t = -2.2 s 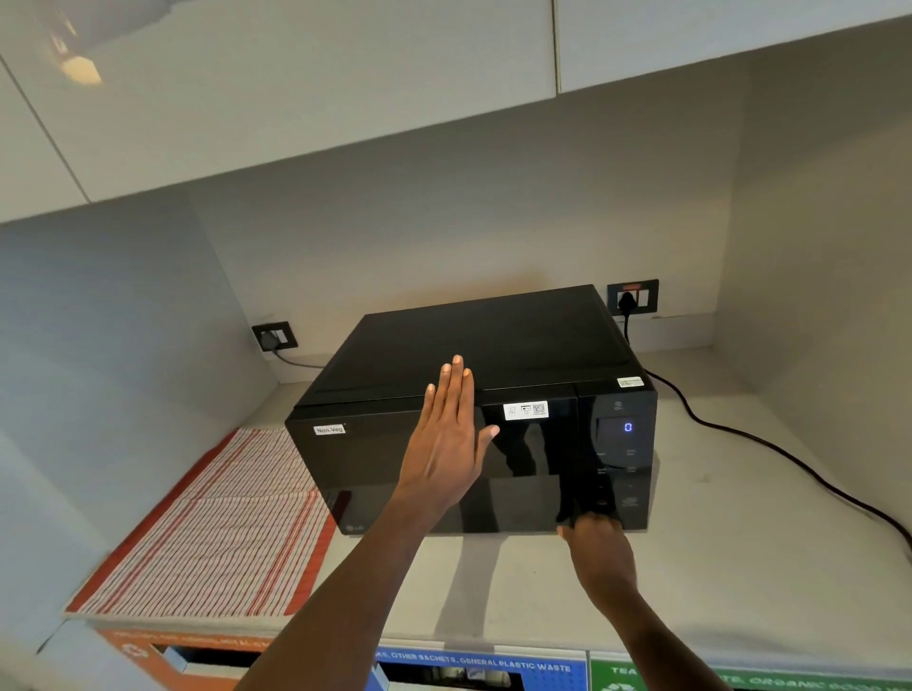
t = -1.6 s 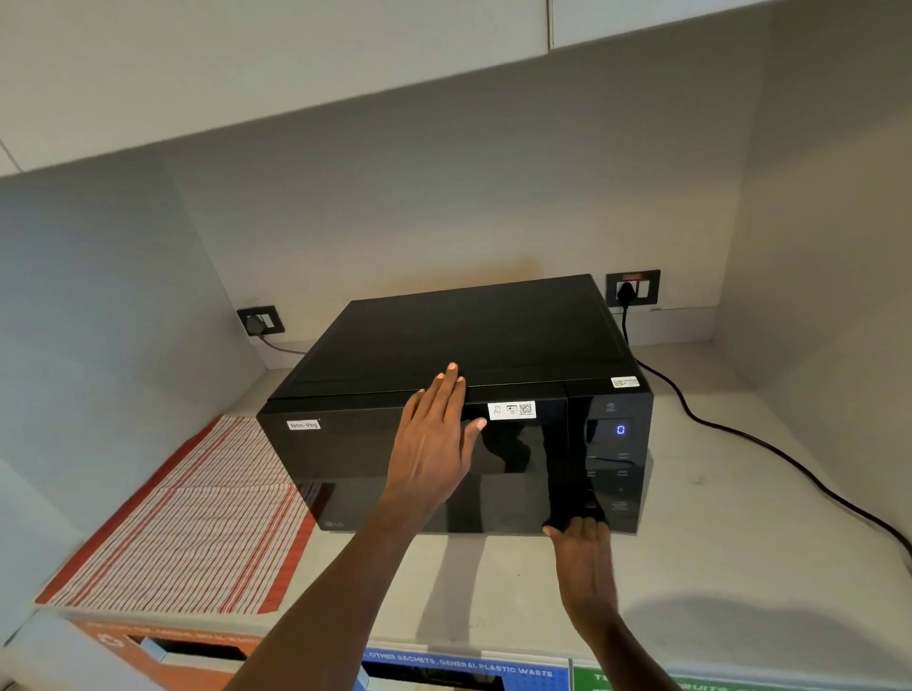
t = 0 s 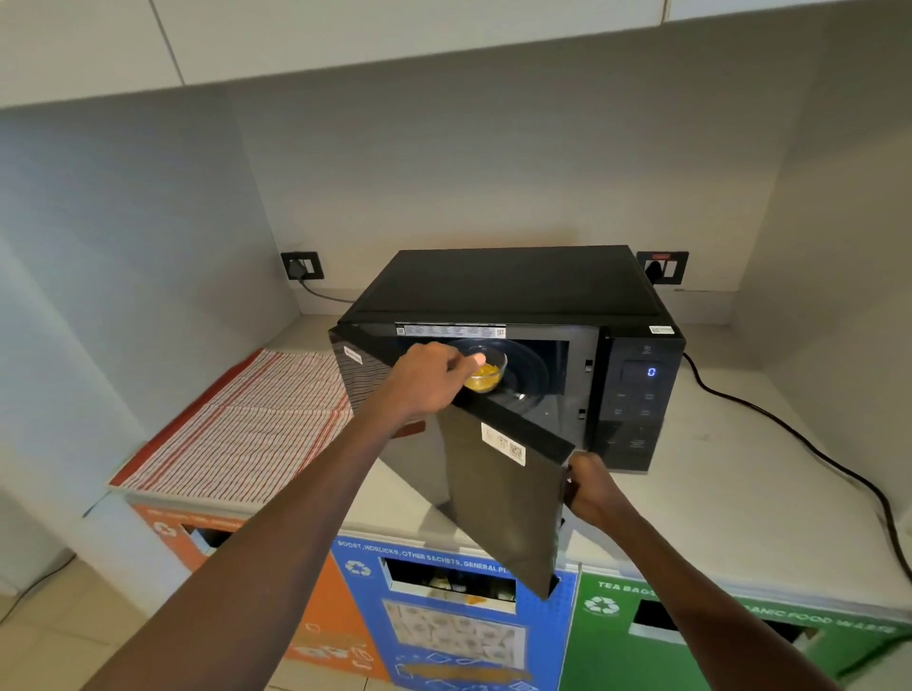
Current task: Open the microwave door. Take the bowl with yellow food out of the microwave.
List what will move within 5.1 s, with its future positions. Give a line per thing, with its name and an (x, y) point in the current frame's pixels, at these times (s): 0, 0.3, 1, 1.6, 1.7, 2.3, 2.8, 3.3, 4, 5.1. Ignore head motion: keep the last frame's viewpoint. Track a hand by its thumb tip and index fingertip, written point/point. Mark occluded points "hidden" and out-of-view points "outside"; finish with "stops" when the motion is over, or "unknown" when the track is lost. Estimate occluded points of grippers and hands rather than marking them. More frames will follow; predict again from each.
black microwave door: (470, 463) (450, 495) (318, 529) (272, 512) (264, 512) (277, 484) stops
glass bowl of yellow food: (483, 373) (483, 373) (483, 373) (483, 373) (483, 373) (483, 373) (483, 373) (476, 371) (477, 378) (400, 346)
left hand: (477, 358)/(465, 382) (445, 383)/(415, 357) (318, 430)/(327, 371) (307, 426)/(301, 372) (312, 424)/(299, 369) (409, 416)/(403, 384) (435, 375)/(437, 373) (450, 361)/(451, 381) (454, 374)/(456, 381) (360, 340)/(353, 352)

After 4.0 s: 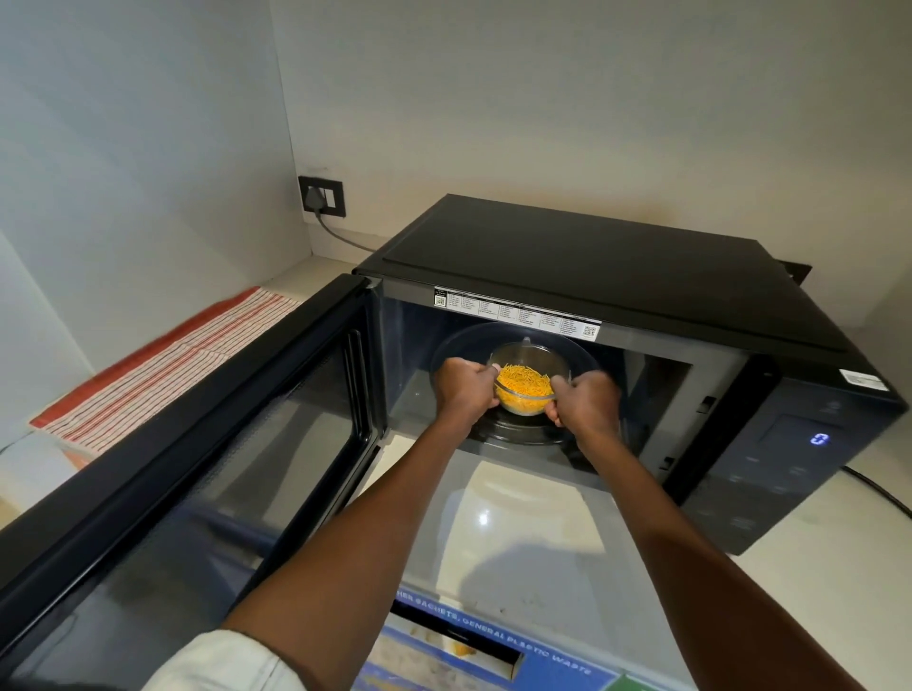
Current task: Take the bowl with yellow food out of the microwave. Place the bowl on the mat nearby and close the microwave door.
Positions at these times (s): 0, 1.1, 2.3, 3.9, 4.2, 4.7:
glass bowl of yellow food: (526, 382) (450, 330) (149, 272) (251, 370) stops
left hand: (495, 369)/(496, 379) (387, 309)/(370, 327) (76, 250)/(65, 261) (208, 356)/(192, 357) (181, 323)/(176, 340) (203, 286)/(215, 288)
right hand: (558, 382)/(554, 406) (520, 299)/(520, 344) (187, 262)/(176, 272) (264, 374)/(273, 378) (265, 345)/(266, 349) (235, 255)/(236, 271)

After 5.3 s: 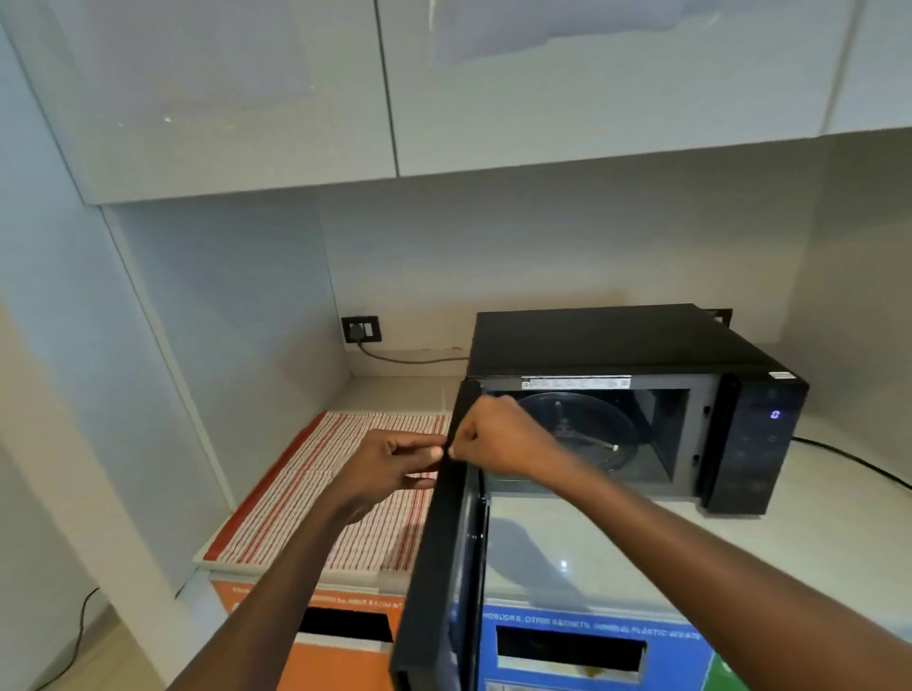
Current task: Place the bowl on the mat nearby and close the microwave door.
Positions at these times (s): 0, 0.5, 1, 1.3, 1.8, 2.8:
black microwave door: (449, 541) (491, 562) (603, 519) (595, 495) (586, 463) (578, 448)
left hand: (435, 454)/(446, 440) (483, 462)/(479, 443) (574, 435)/(567, 419) (589, 423)/(584, 406) (597, 405)/(591, 399) (581, 399)/(587, 360)
right hand: (452, 448)/(458, 453) (502, 484)/(498, 475) (607, 440)/(591, 433) (649, 433)/(635, 415) (747, 433)/(733, 408) (725, 412)/(709, 367)

